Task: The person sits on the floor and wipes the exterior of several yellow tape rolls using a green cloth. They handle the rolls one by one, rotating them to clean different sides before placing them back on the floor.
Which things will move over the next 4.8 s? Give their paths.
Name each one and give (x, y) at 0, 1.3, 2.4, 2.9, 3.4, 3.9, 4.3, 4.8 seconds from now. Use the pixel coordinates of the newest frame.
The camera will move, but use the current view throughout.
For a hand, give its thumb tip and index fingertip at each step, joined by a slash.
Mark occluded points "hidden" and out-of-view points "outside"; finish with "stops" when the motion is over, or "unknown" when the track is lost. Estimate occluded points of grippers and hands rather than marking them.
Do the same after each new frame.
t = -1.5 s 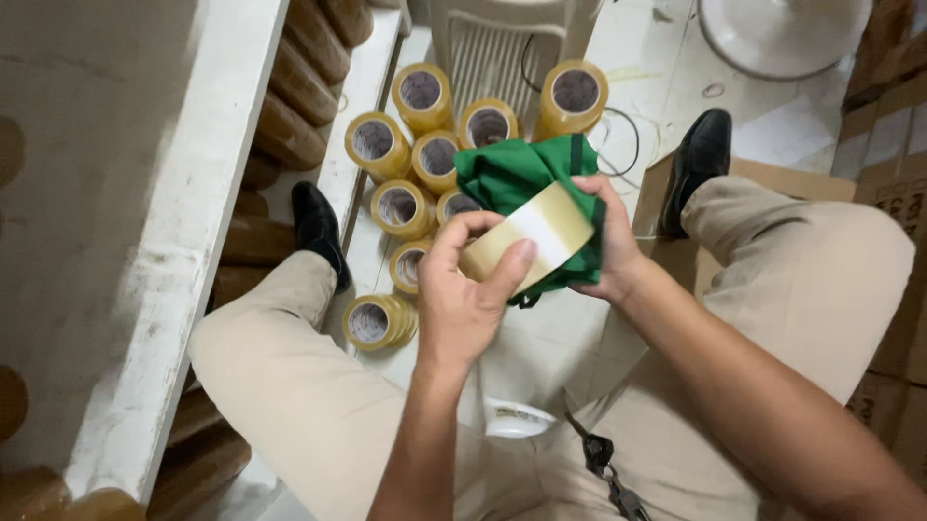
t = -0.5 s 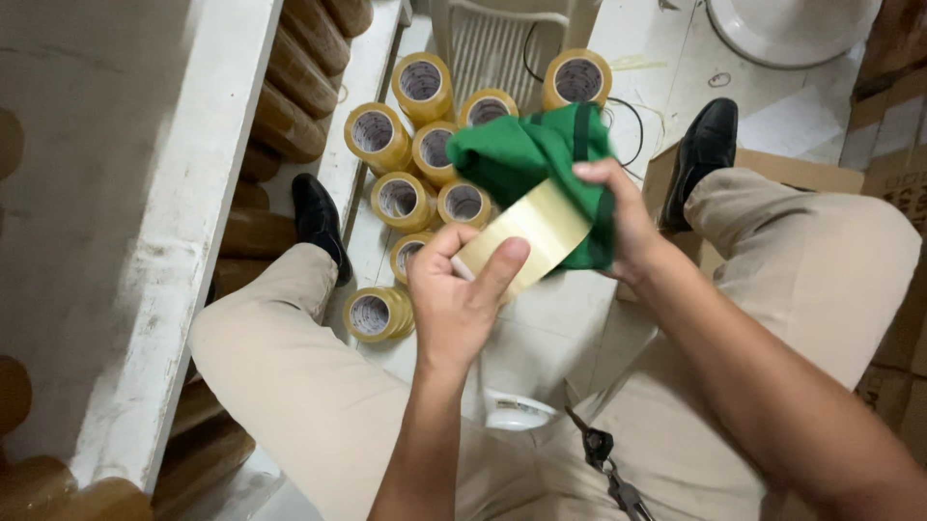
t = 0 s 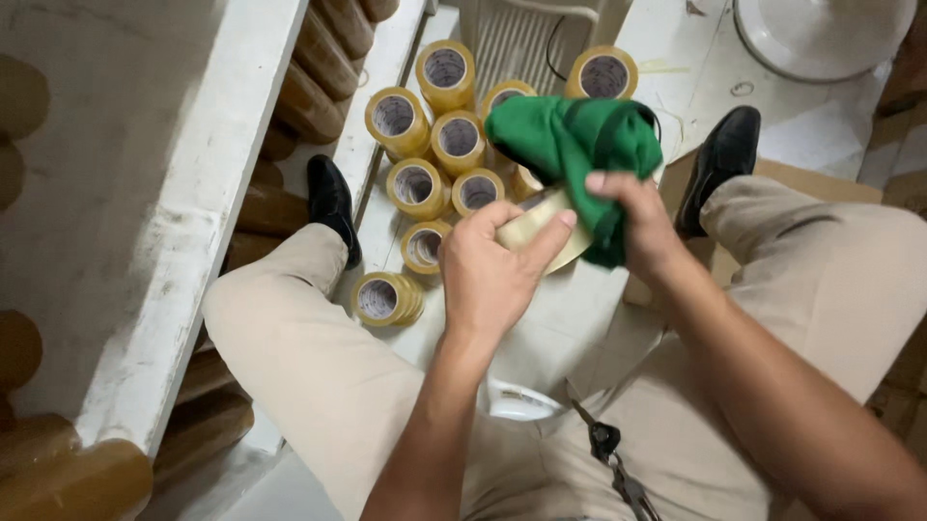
yellow tape roll: (545, 232) (558, 220) (558, 223) (522, 248) (525, 247) (550, 230) (525, 230) (554, 220)
green cloth: (579, 156) (564, 167) (576, 164) (565, 175) (559, 175) (560, 166) (577, 162) (569, 157)
left hand: (565, 218)/(534, 232) (554, 233)/(522, 233) (548, 246)/(535, 221) (543, 246)/(527, 254) (528, 234)/(526, 241) (552, 247)/(519, 245) (541, 224)/(524, 235) (546, 230)/(517, 241)
right hand: (582, 173)/(572, 151) (600, 158)/(561, 170) (601, 151)/(569, 162) (567, 223)/(581, 109) (552, 214)/(573, 144) (588, 157)/(555, 170) (583, 161)/(568, 150) (595, 151)/(561, 166)

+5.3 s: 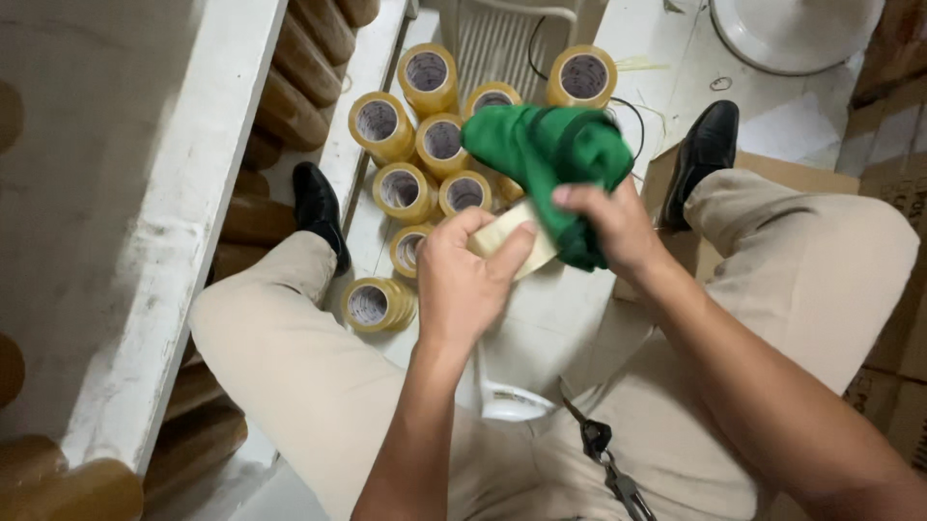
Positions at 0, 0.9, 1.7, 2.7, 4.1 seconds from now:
yellow tape roll: (516, 239) (521, 231) (527, 233) (506, 231) (495, 239)
green cloth: (553, 164) (558, 157) (558, 155) (554, 164) (535, 176)
left hand: (529, 232)/(508, 246) (533, 234)/(513, 241) (536, 232)/(518, 235) (524, 222)/(513, 227) (514, 232)/(506, 231)
right hand: (554, 192)/(554, 145) (552, 211)/(572, 129) (567, 174)/(559, 144) (555, 164)/(552, 176) (533, 223)/(559, 123)

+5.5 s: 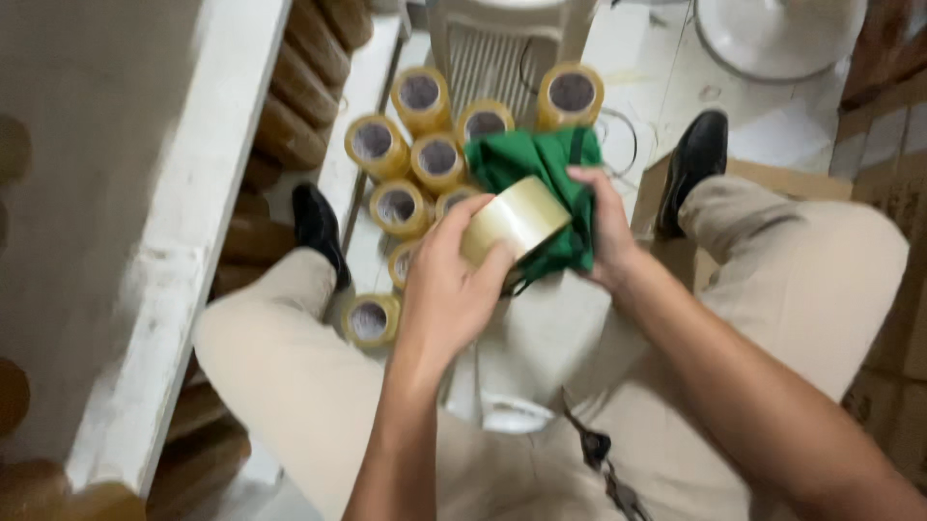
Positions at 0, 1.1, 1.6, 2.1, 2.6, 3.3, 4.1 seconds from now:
yellow tape roll: (517, 221) (513, 220) (498, 247) (496, 253) (488, 260) (520, 249) (492, 264)
green cloth: (543, 177) (526, 167) (525, 170) (534, 171) (509, 196) (537, 159) (508, 194)
left hand: (505, 246)/(492, 200) (519, 230)/(484, 228) (514, 254)/(498, 246) (516, 263)/(502, 253) (516, 263)/(498, 244) (529, 266)/(519, 254) (520, 278)/(506, 255)
right hand: (566, 157)/(533, 165) (552, 156)/(518, 173) (531, 191)/(532, 155) (540, 206)/(541, 165) (513, 246)/(522, 135) (559, 184)/(545, 182) (520, 246)/(520, 125)

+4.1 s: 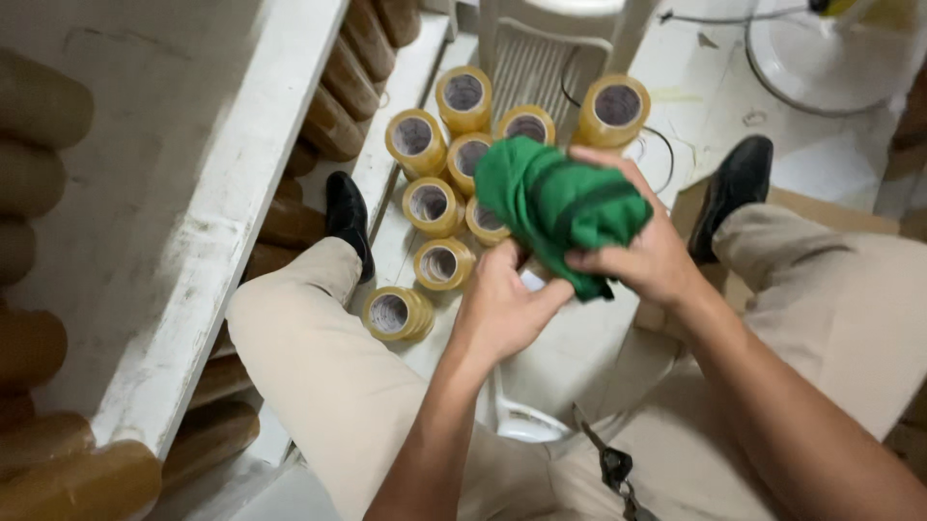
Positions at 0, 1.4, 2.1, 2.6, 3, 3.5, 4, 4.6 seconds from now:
yellow tape roll: (536, 272) (544, 294) (550, 284) (570, 265) (555, 285) (549, 289) (554, 290) (561, 291)
green cloth: (561, 205) (557, 225) (560, 215) (580, 178) (557, 210) (562, 217) (552, 229) (566, 205)
left hand: (564, 289)/(550, 265) (578, 318)/(561, 280) (585, 316)/(557, 277) (595, 329)/(576, 287) (586, 320)/(560, 284) (601, 318)/(576, 271) (581, 316)/(572, 299) (589, 325)/(566, 278)
right hand: (568, 258)/(580, 139) (556, 290)/(563, 175) (560, 258)/(574, 160) (601, 185)/(574, 194) (556, 241)/(565, 184) (565, 267)/(581, 151) (557, 284)/(560, 172) (570, 245)/(568, 173)

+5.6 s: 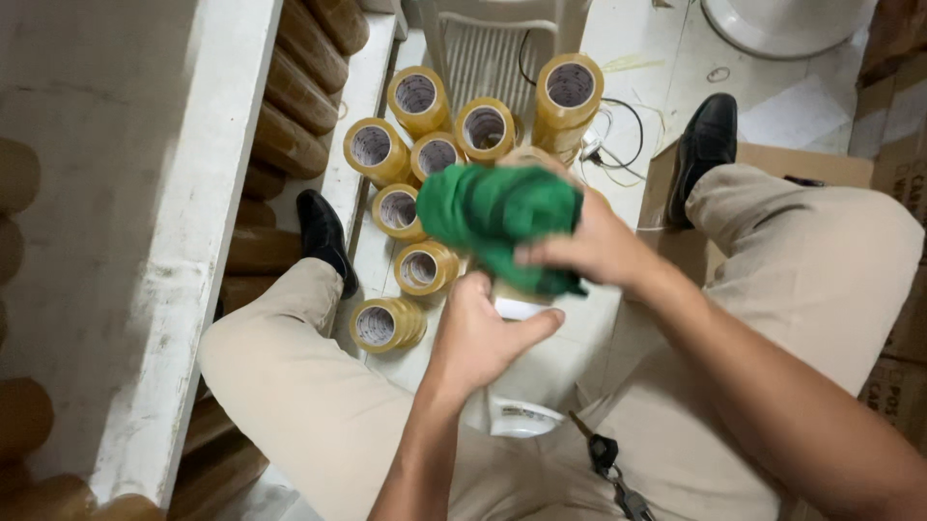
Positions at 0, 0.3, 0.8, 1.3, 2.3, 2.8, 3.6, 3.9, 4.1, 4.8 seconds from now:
yellow tape roll: (519, 298) (512, 310) (516, 315) (519, 320) (520, 300) (521, 294) (524, 284) (520, 298) hidden hidden
green cloth: (503, 217) (498, 235) (492, 232) (493, 246) (496, 226) (490, 244) (505, 210) (495, 223) (473, 255) (462, 240)
left hand: (554, 320)/(539, 289) (552, 328)/(537, 295) (551, 317)/(543, 311) (553, 333)/(541, 288) (548, 327)/(543, 292) (554, 311)/(532, 267) (562, 311)/(542, 276) (549, 328)/(528, 284) (541, 326)/(517, 286) (521, 306)/(503, 279)
right hand: (510, 254)/(506, 155) (503, 284)/(488, 179) (508, 277)/(486, 170) (496, 297)/(484, 191) (488, 265)/(499, 171) (492, 293)/(480, 184) (501, 237)/(498, 181) (492, 263)/(485, 200) (472, 301)/(467, 200) (462, 276)/(459, 200)

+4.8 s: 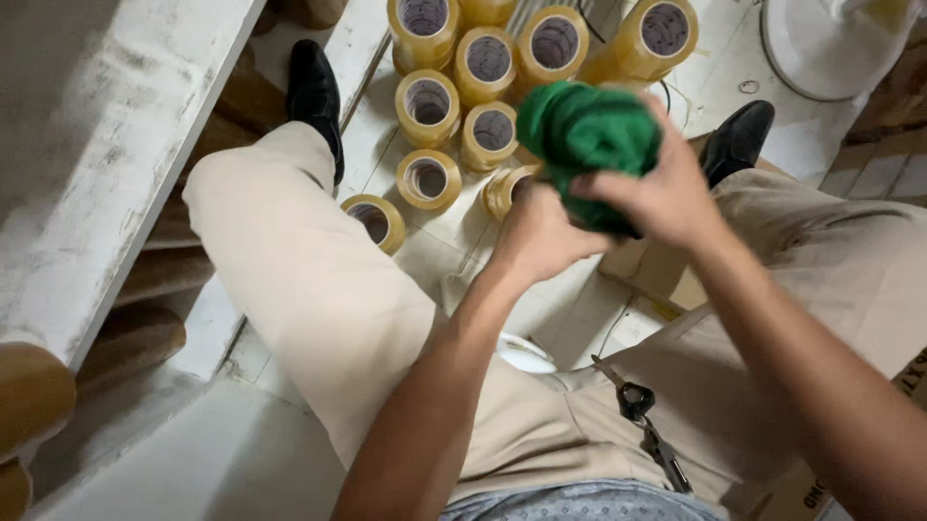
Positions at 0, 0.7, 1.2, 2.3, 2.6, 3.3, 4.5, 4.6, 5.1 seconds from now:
yellow tape roll: hidden (600, 216) (579, 231) (610, 220) (621, 215) (618, 219) (620, 233) (637, 214) hidden
green cloth: (591, 143) (608, 145) (605, 168) (609, 158) (624, 141) (626, 142) (637, 159) (645, 124) (625, 166)
left hand: (626, 238)/(594, 205) (642, 252)/(604, 210) (622, 266)/(590, 224) (637, 261)/(617, 215) (659, 292)/(632, 240) (648, 302)/(620, 232) (653, 268)/(632, 221) (671, 284)/(648, 240) (660, 253)/(627, 239)
right hand: (580, 184)/(602, 95) (590, 162)/(598, 138) (585, 190)/(604, 154) (594, 201)/(621, 135) (648, 144)/(630, 149) (651, 144)/(625, 146) (631, 187)/(648, 126) (666, 139)/(648, 143) (608, 213)/(640, 121)

